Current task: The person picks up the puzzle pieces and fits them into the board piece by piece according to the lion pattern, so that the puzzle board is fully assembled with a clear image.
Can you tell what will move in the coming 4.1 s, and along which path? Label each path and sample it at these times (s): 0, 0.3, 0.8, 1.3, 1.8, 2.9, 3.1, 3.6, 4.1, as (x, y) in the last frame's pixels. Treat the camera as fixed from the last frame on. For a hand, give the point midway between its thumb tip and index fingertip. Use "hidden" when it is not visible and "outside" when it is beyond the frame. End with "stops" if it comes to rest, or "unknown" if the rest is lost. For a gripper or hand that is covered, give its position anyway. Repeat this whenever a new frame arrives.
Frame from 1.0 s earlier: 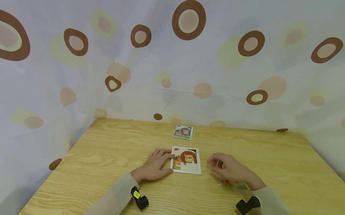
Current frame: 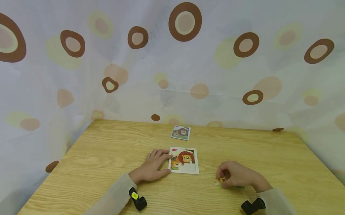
orange and green puzzle piece: (221, 181) (218, 176) (204, 166) (189, 165) (183, 165) stops
right hand: (221, 179) (220, 175) (205, 162) (191, 161) (186, 160) (185, 162) (185, 161) (185, 162) (187, 164)

